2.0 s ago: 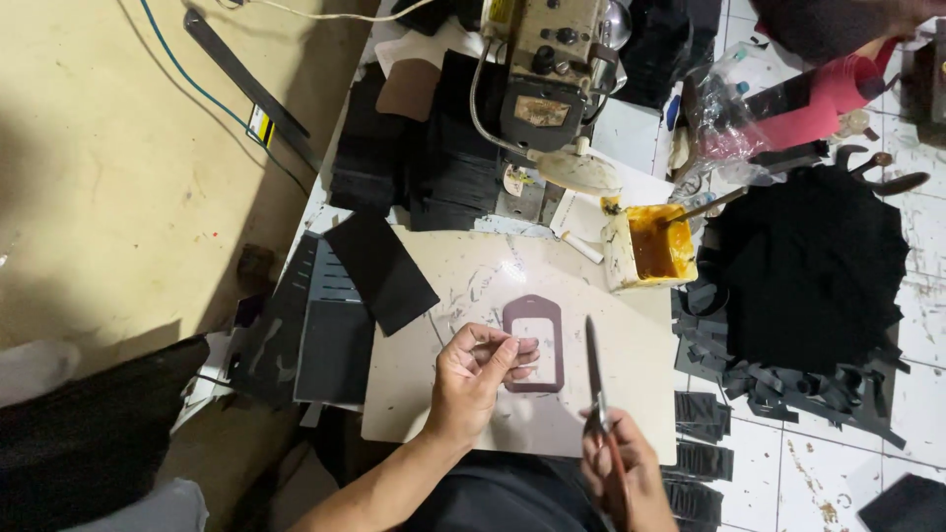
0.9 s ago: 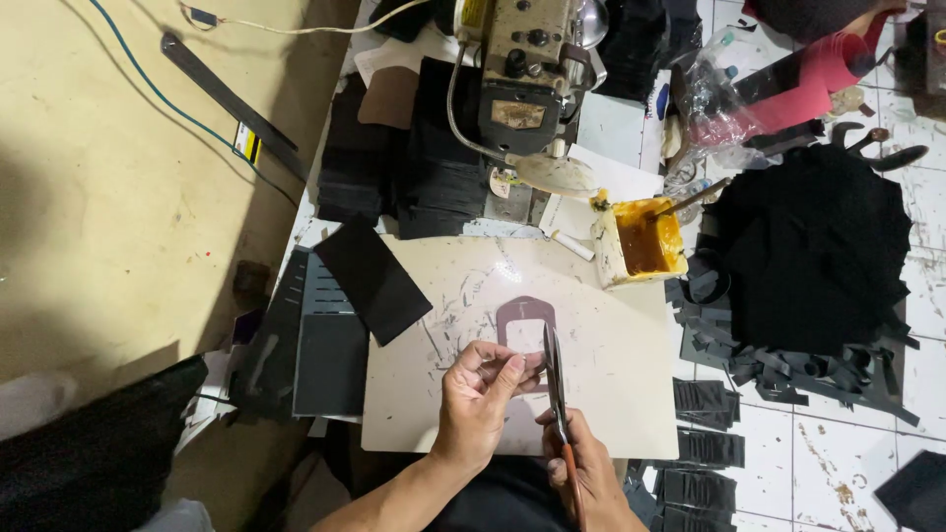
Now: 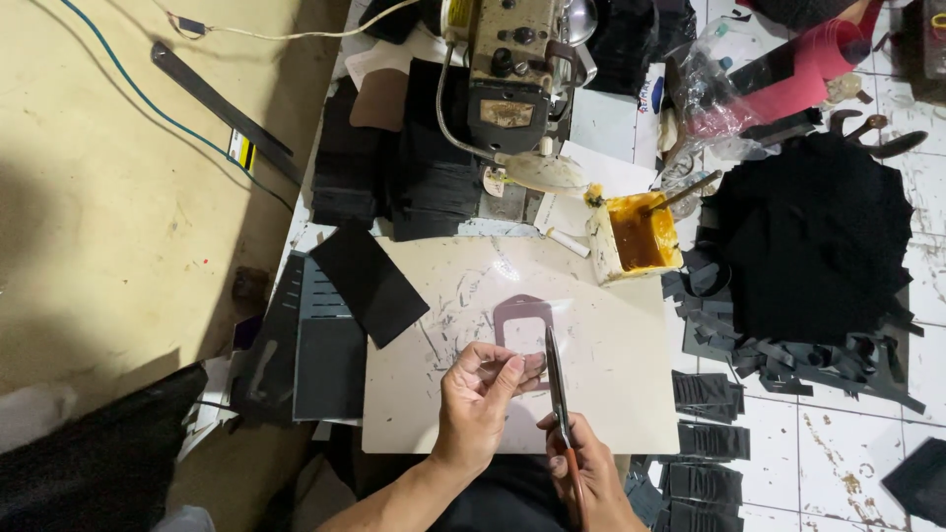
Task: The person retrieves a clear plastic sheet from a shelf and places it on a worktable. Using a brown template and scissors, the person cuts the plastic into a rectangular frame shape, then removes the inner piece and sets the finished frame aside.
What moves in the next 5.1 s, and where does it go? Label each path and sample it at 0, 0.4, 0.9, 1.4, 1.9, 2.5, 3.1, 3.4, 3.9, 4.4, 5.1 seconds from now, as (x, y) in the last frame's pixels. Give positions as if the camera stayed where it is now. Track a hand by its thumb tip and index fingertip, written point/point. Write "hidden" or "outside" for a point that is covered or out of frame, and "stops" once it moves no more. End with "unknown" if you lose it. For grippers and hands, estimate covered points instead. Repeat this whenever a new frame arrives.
orange-handled scissors: (562, 420) (573, 417) (596, 414) (612, 360) (578, 337) stops
clear plastic sheet: (528, 365) (549, 371) (556, 380) (528, 369) (524, 367) stops
left hand: (520, 369)/(516, 364) (538, 383)/(534, 379) (560, 386)/(557, 383) (523, 381)/(526, 377) (503, 397)/(490, 405) (493, 377)/(485, 387) stops
right hand: (549, 446)/(540, 424) (561, 442)/(547, 415) (583, 436)/(570, 414) (602, 394)/(623, 356) (544, 388)/(555, 371) (538, 374)/(562, 356) (535, 371)/(559, 353) stops

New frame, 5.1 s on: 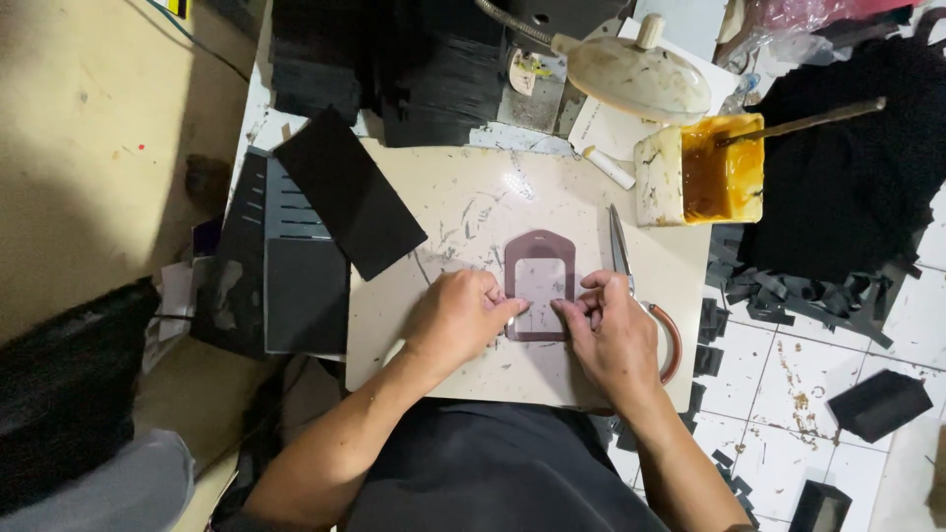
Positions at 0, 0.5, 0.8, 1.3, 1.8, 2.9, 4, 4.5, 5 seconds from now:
orange-handled scissors: (628, 284) (628, 284) (628, 284) (628, 284) (628, 284) (653, 310) (599, 339) (603, 342) (606, 344)
clear plastic sheet: (540, 300) (539, 299) (541, 300) (539, 299) (536, 306) (532, 307) (557, 334) stops
left hand: (514, 307)/(499, 315) (513, 306)/(500, 315) (515, 305)/(500, 315) (513, 306)/(497, 315) (520, 311)/(513, 321) (518, 315)/(528, 284) (538, 353)/(548, 316) (539, 357)/(547, 319) (531, 351)/(544, 314)
right hand: (557, 305)/(588, 285) (557, 304)/(588, 284) (559, 304)/(589, 283) (564, 308)/(588, 280) (594, 309)/(615, 287) (644, 354)/(659, 307) (585, 373)/(567, 319) (590, 375)/(568, 318) (592, 376)/(566, 329)

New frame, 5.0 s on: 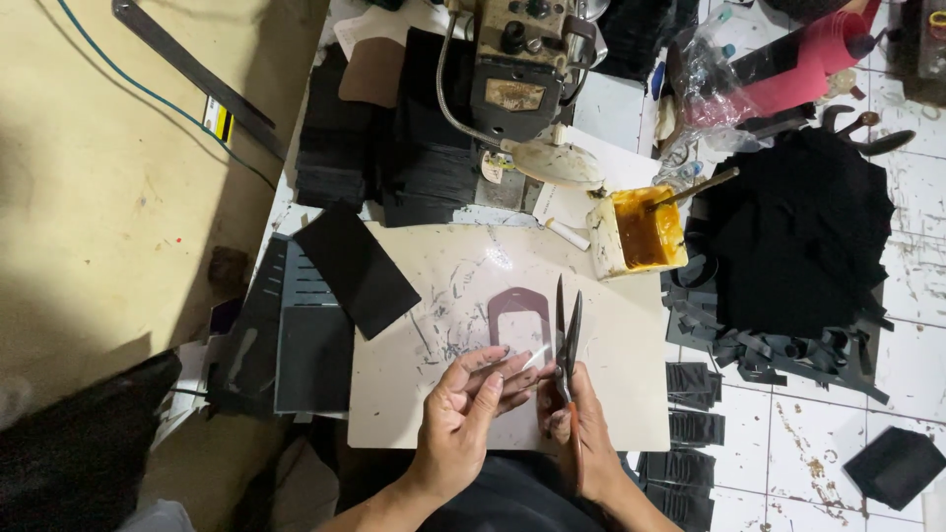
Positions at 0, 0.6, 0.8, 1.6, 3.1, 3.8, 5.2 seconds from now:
orange-handled scissors: (566, 377) (571, 385) (571, 384) (579, 386) (565, 392) (564, 391) (567, 400)
clear plastic sheet: (520, 366) (510, 355) (506, 352) (501, 360) (519, 375) (519, 377) (501, 368)
left hand: (500, 383)/(510, 352) (487, 370)/(497, 349) (484, 367)/(495, 345) (477, 368)/(496, 348) (483, 385)/(507, 373) (482, 387)/(506, 375) (457, 375)/(484, 378)
right hand: (557, 406)/(537, 372) (559, 411)/(542, 392) (562, 411)/(544, 392) (583, 417)/(547, 389) (560, 423)/(536, 384) (555, 423)/(535, 392) (571, 441)/(554, 422)

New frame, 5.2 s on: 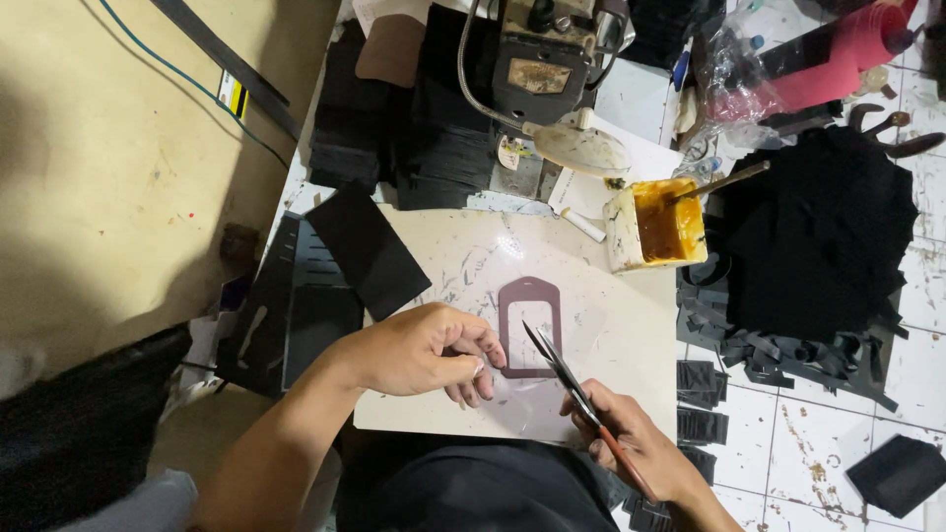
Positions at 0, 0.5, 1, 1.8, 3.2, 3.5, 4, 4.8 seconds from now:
orange-handled scissors: (578, 398) (589, 390) (593, 383) (618, 307) (626, 317) (626, 317) (626, 317) (633, 312)
clear plastic sheet: (511, 364) (509, 362) (511, 345) (462, 338) (476, 336) (489, 336) (515, 338) (508, 324)
left hand: (467, 369)/(494, 373) (466, 365)/(493, 371) (479, 356)/(502, 355) (433, 345)/(454, 327) (455, 343)/(469, 330) (466, 340)/(477, 328) (484, 342)/(495, 323) (495, 324)/(500, 310)
right hand: (580, 438)/(563, 419) (590, 425)/(565, 408) (590, 417)/(565, 390) (618, 335)/(626, 304) (574, 421)/(577, 394) (587, 391)/(580, 387) (568, 346)/(534, 352) (611, 313)/(626, 296)

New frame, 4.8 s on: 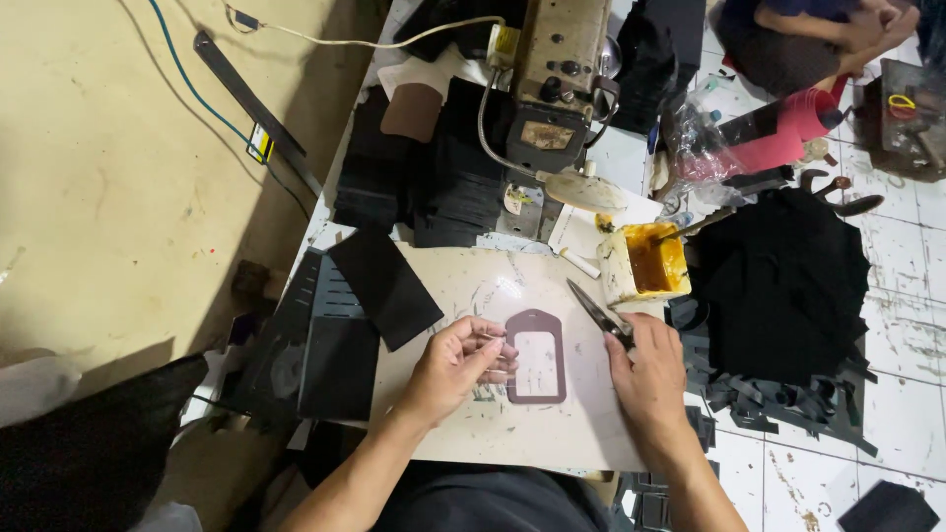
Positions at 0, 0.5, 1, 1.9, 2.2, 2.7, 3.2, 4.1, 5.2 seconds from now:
orange-handled scissors: (621, 331) (610, 351) stops
clear plastic sheet: (510, 343) (503, 333) (497, 329) (521, 328) (526, 330) (528, 341) (529, 362) (531, 308) (409, 299)
white glue applicator stick: (581, 263) (581, 263) (580, 259) (659, 250) (656, 250) (677, 259) (603, 315) (654, 325) (632, 349)
left hand: (498, 342)/(502, 330) (491, 333)/(495, 320) (487, 331)/(488, 310) (503, 339)/(506, 310) (507, 341)/(510, 314) (511, 349)/(523, 325) (516, 378)/(541, 356) (518, 315)/(525, 287) (411, 300)/(381, 263)
right hand: (601, 333)/(614, 317) (578, 278)/(576, 268) (575, 265)/(571, 259) (661, 257)/(661, 235) (658, 255)/(656, 231) (682, 255)/(681, 233) (612, 317)/(607, 303) (665, 327)/(671, 309) (647, 347)/(650, 339)

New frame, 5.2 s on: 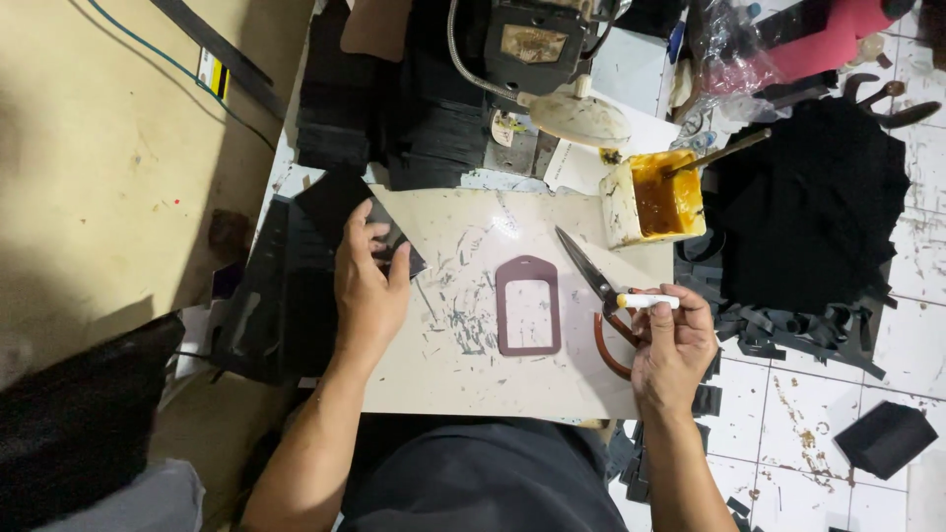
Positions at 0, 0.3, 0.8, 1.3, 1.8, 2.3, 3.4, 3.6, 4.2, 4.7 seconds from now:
brown frame template: (528, 306) (528, 306) (528, 306) (528, 306) (513, 299) (516, 258) (604, 254) (656, 260) (669, 262) (638, 265)
white glue applicator stick: (647, 301) (639, 297) (597, 238) (558, 181) (551, 182) (556, 180) hidden hidden hidden hidden
left hand: (402, 247)/(365, 205) (397, 254)/(370, 214) (425, 244)/(412, 214) (501, 265)/(497, 253) (495, 266)/(493, 260) (479, 214)/(481, 207) (583, 206)/(579, 191) (638, 210)/(635, 191) (654, 209)/(648, 191) (616, 212)/(610, 192)
right hand: (665, 298)/(668, 289) (651, 300)/(660, 295) (601, 269)/(591, 243) (550, 220)/(544, 190) (550, 224)/(543, 192) (548, 235)/(542, 191) (637, 265)/(629, 254) (683, 266)/(673, 262) (702, 268)/(693, 267) (675, 266)/(663, 259)

